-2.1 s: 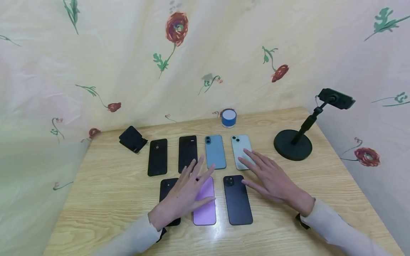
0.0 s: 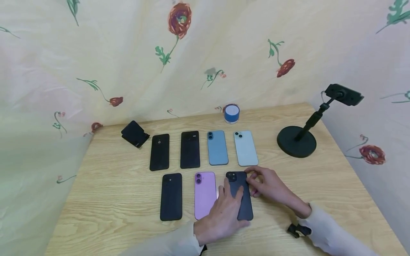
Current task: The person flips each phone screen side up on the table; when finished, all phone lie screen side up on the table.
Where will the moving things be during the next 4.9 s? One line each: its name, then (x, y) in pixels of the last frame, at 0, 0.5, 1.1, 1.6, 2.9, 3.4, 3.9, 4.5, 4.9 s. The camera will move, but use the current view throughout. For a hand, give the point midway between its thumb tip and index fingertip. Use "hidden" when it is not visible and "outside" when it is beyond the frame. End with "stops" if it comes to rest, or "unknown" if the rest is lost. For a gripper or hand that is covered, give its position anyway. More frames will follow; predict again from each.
left hand: (254, 205) (255, 204) (255, 202) (254, 199) (242, 191) (239, 193) stops

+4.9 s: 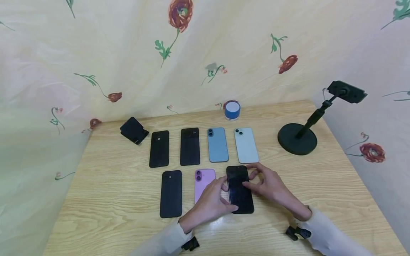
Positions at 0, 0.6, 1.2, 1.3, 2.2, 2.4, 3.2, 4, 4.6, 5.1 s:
left hand: (239, 191) (232, 191) (217, 192) (217, 193) (220, 200) (220, 200) (220, 199) (218, 195) (218, 193) (217, 191)
right hand: (252, 174) (242, 172) (225, 174) (224, 173) (220, 176) (220, 176) (221, 177) (222, 173) (219, 175) (219, 179)

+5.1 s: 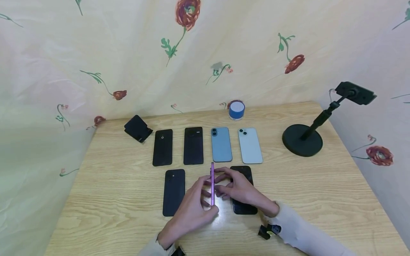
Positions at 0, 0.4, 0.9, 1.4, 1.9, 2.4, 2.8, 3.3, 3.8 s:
left hand: (221, 191) (216, 188) (209, 187) (207, 189) (208, 190) (208, 190) (208, 189) (208, 190) (200, 189)
right hand: (222, 179) (223, 179) (222, 180) (223, 181) (223, 181) (223, 181) (224, 181) (219, 180) (207, 180)

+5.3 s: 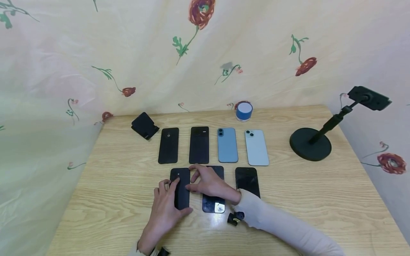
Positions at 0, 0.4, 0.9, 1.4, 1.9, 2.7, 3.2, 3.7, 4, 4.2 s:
left hand: (192, 193) (194, 197) (194, 196) (194, 196) (193, 196) (191, 191) (190, 188) (185, 185) (182, 184) (180, 184)

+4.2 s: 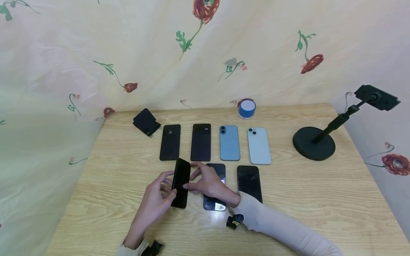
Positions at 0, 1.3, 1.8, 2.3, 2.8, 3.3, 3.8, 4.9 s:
left hand: (182, 182) (179, 185) (179, 186) (185, 179) (210, 171) (234, 165) (251, 158) (275, 157)
right hand: (194, 175) (194, 175) (194, 175) (204, 169) (224, 159) (247, 155) (265, 147) (277, 133)

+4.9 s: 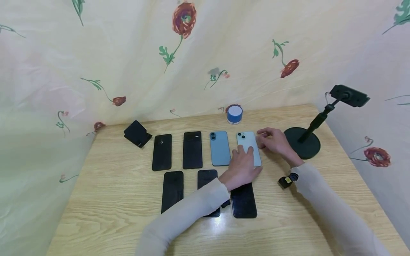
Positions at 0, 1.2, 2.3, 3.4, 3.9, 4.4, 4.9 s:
pale mint phone: (249, 148) (248, 147) (248, 145) stops
left hand: (263, 158) (265, 157) (264, 153) (262, 149) (260, 147) (258, 145) (250, 146)
right hand: (264, 135) (261, 134) (260, 132) (260, 137) (258, 141) stops

